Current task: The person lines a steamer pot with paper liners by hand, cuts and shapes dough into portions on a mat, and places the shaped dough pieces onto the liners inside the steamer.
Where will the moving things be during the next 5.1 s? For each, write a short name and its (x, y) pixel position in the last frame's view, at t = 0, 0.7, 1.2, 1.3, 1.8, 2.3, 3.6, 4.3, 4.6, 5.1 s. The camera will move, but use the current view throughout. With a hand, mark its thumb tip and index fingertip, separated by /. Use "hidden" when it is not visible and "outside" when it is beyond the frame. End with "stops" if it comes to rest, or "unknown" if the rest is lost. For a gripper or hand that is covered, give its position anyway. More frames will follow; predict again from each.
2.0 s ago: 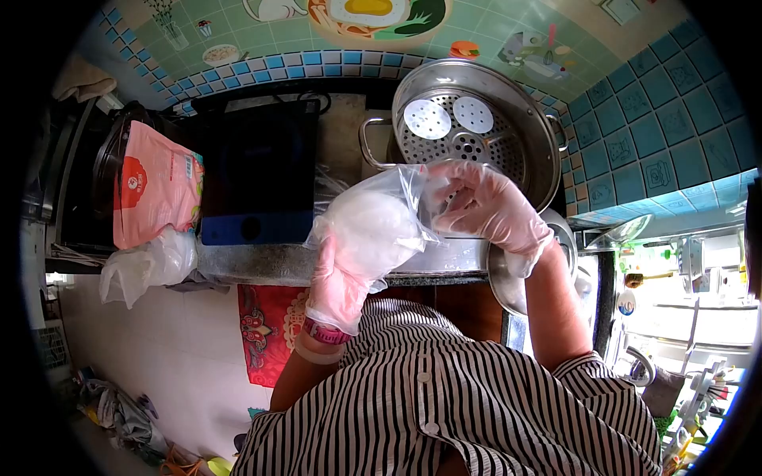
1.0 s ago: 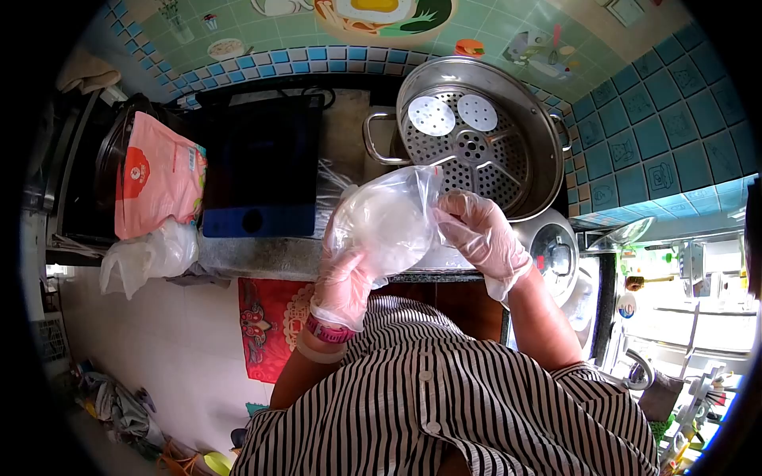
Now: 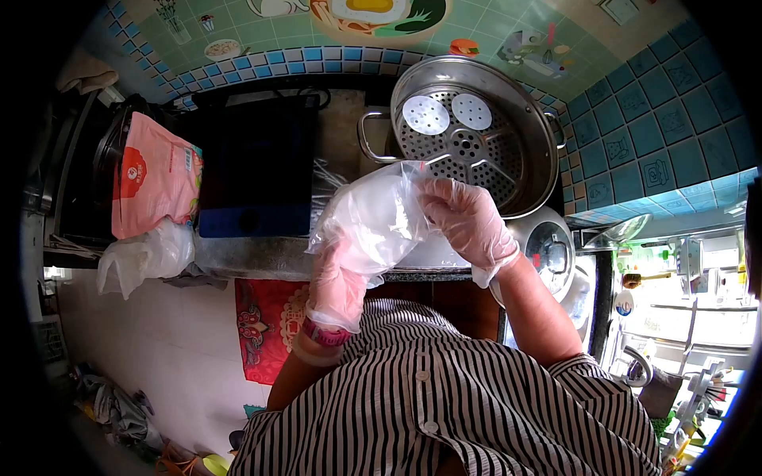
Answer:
clear zip bag of paper liners: (371, 219) (362, 218) (356, 216) (357, 216) (376, 219) (384, 219) stops
round perforated paper liner: (389, 205) (430, 163) stops
round perforated paper liner: hidden hidden hidden hidden hidden (403, 205) (476, 183) (482, 182) stops
left hand: (342, 236)/(346, 212) (326, 230)/(343, 212) (311, 232)/(334, 212) (312, 233)/(335, 210) (352, 238)/(358, 213) (353, 233)/(359, 210) (345, 230)/(357, 209) (355, 234)/(356, 206) (366, 238)/(354, 199) (356, 234)/(357, 208)
right hand: (422, 206)/(414, 193) (446, 156)/(449, 156) (441, 160)/(458, 150) (445, 147)/(464, 135) (416, 221)/(417, 212) (435, 204)/(428, 188) (471, 188)/(469, 180) (426, 230)/(416, 211) (421, 215)/(425, 211) (438, 213)/(436, 202)

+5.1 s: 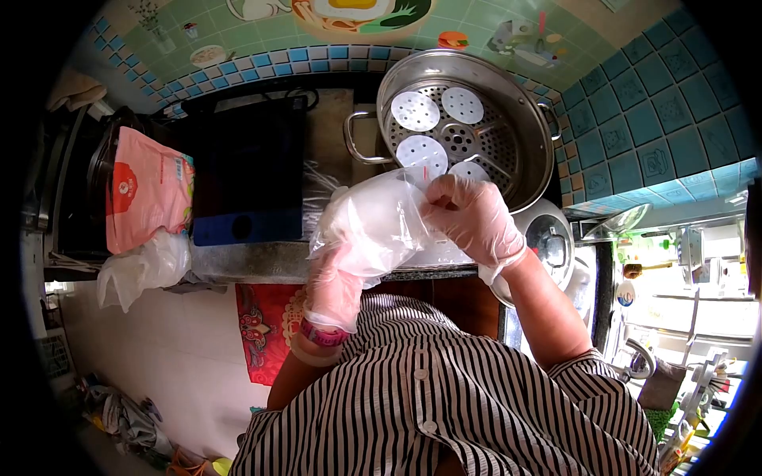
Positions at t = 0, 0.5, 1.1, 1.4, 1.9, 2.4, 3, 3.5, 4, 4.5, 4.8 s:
clear zip bag of paper liners: (374, 223) (375, 221) (370, 220) (370, 221) (375, 222) (377, 226) (376, 224) (363, 221) (353, 225) stops
round perforated paper liner: (391, 208) (449, 181) (504, 158) (504, 164) stops
round perforated paper liner: hidden hidden hidden hidden hidden hidden (395, 209) (493, 130) (496, 123) stops
left hand: (345, 239)/(347, 211) (343, 239)/(350, 209) (338, 237)/(343, 211) (335, 237)/(342, 212) (340, 236)/(348, 210) (351, 241)/(355, 214) (344, 237)/(351, 206) (328, 240)/(335, 212) (316, 241)/(323, 218) (312, 240)/(321, 215) (308, 241)/(317, 219)
right hand: (428, 214)/(426, 202) (475, 171)/(463, 163) (506, 145)/(507, 138) (513, 148)/(514, 144) (493, 152)/(497, 146) (419, 231)/(420, 214) (431, 204)/(429, 194) (512, 120)/(510, 121) (509, 116)/(507, 115) (446, 120)/(462, 101) (428, 122)/(446, 96)

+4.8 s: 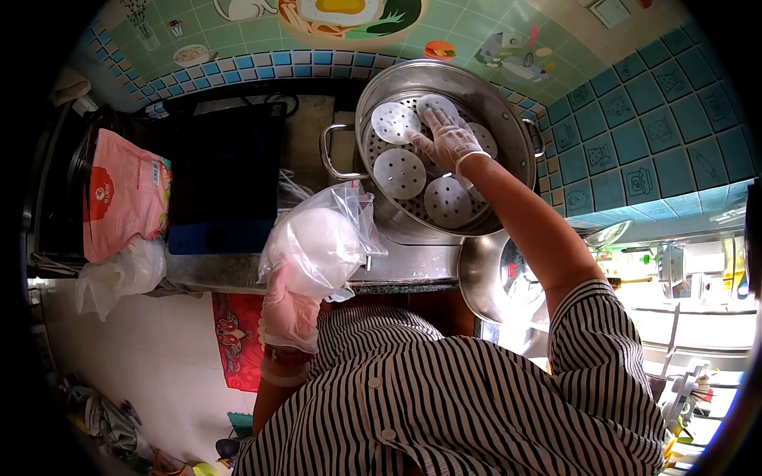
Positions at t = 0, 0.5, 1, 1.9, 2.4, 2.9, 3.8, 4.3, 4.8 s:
clear zip bag of paper liners: (323, 242) (321, 244) (318, 244) (327, 240) (325, 241) (329, 240) (328, 232) (322, 234) (305, 237)
round perforated paper liner: hidden hidden hidden hidden hidden (344, 226) (358, 210) (377, 204) (447, 149)
left hand: (281, 258)/(290, 234) (281, 261)/(292, 235) (278, 261)/(291, 234) (302, 262)/(305, 226) (305, 264)/(300, 228) (296, 261)/(301, 230) (293, 254)/(302, 223) (289, 251)/(304, 222) (261, 253)/(287, 227)
right hand: (408, 135)/(429, 108) (428, 125)/(444, 100) (455, 153)/(467, 129) (373, 250)/(366, 227) (360, 245)/(358, 227) (379, 228)/(375, 219) (395, 205)/(387, 197) (395, 200)/(391, 200) (457, 141)/(460, 148)

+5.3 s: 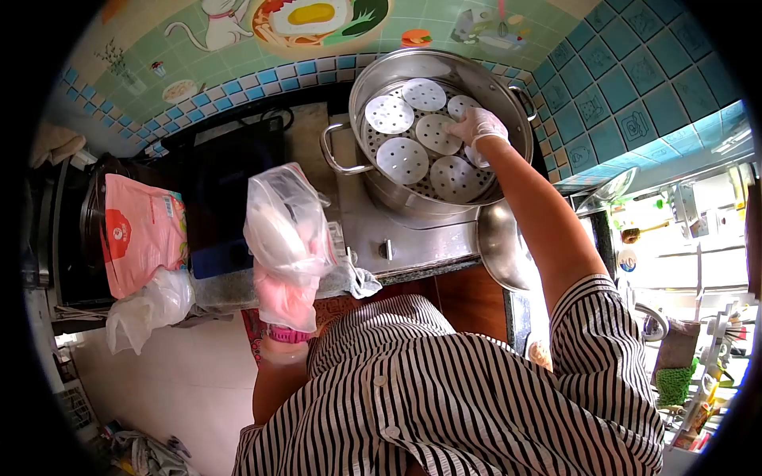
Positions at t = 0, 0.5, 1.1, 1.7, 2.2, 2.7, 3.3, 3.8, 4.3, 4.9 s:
clear zip bag of paper liners: (286, 224) (276, 153) (297, 136) (232, 163) (264, 177) (283, 174) (244, 405) outside outside outside
steel steamer pot: (438, 134) (446, 130) (436, 133) (418, 136) (433, 142) (429, 141) (419, 135) stops
round perforated paper liner: (424, 95) (424, 95) (426, 95) (397, 94) (422, 102) (432, 104) (456, 139) stops
round perforated paper liner: (402, 161) (402, 161) (404, 163) (372, 187) (396, 190) (391, 183) (388, 172) stops
round perforated paper liner: (455, 178) (455, 178) (457, 181) (442, 203) (458, 194) (445, 188) stops
round perforated paper liner: (463, 108) (463, 108) (471, 113) (458, 111) (474, 115) (476, 117) (487, 152) stops
round perforated paper liner: (438, 133) (434, 135) (435, 136) (419, 139) (423, 140) (421, 137) stops
pink food pouch: (144, 232) (144, 232) (144, 232) (144, 232) (144, 232) (144, 232) (144, 232) (144, 232) (277, 202) hidden
left hand: (255, 239)/(271, 209) (260, 175)/(274, 143) (269, 162)/(285, 133) (183, 208)/(203, 155) (217, 247)/(224, 188) (231, 228)/(245, 171) (259, 461)/(193, 400) outside outside outside
right hand: (443, 129)/(461, 125) (541, 90)/(537, 102) (527, 92)/(515, 99) (535, 73)/(525, 80) (516, 68)/(511, 73) (507, 74)/(502, 79) (513, 81)/(506, 75) (352, 305)/(346, 250) (307, 264)/(318, 244) unknown

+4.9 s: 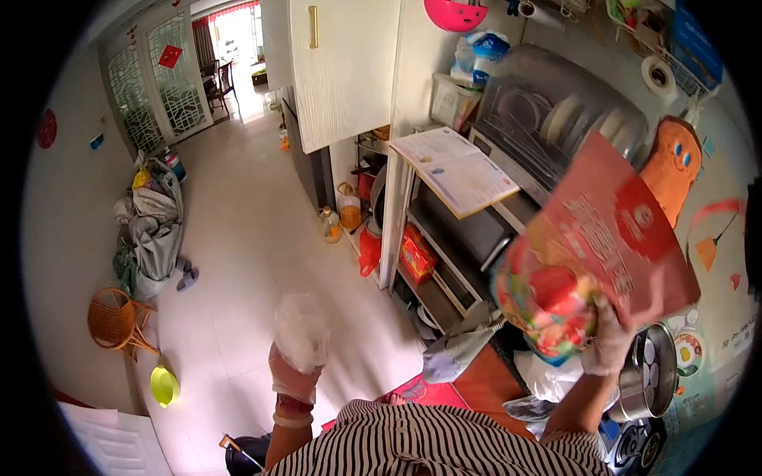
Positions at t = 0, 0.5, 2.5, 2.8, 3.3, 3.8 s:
clear zip bag of paper liners: (301, 332) (228, 270) (385, 263) (432, 258) (501, 331) (556, 376)
pink food pouch: (589, 248) (475, 107) (473, 114) stops
left hand: (325, 343)/(300, 322) (243, 279)/(229, 265) (380, 257)/(397, 250) (426, 253)/(442, 247) (501, 312)/(522, 304) (566, 386)/(562, 341)
right hand: (594, 303)/(600, 288) (482, 133)/(490, 135) (592, 236)/(600, 230) (660, 362)/(660, 352) (598, 458)/(618, 438) (604, 451)/(621, 429)

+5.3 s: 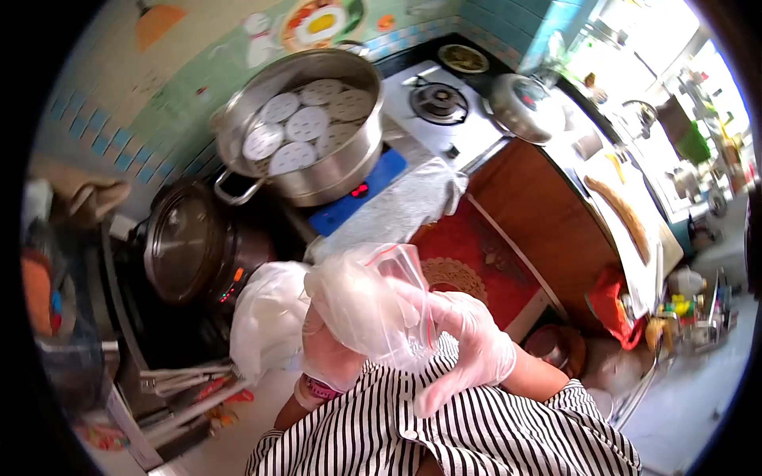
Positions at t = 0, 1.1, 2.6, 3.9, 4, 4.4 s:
clear zip bag of paper liners: (371, 302) (571, 109) (615, 132) hidden hidden hidden
brown dough log: (621, 217) (621, 217) (613, 216) (616, 224) (616, 224) (608, 227)
left hand: (307, 297)/(342, 275) (511, 158)/(507, 152) (639, 238)/(654, 223) (647, 255)/(651, 239) (646, 255)/(652, 239) (639, 255)/(644, 243)
right hand: (423, 409)/(395, 289) (547, 133)/(541, 123) (644, 256)/(654, 245) (647, 294)/(658, 303) (647, 294)/(657, 303) (656, 287)/(656, 291)

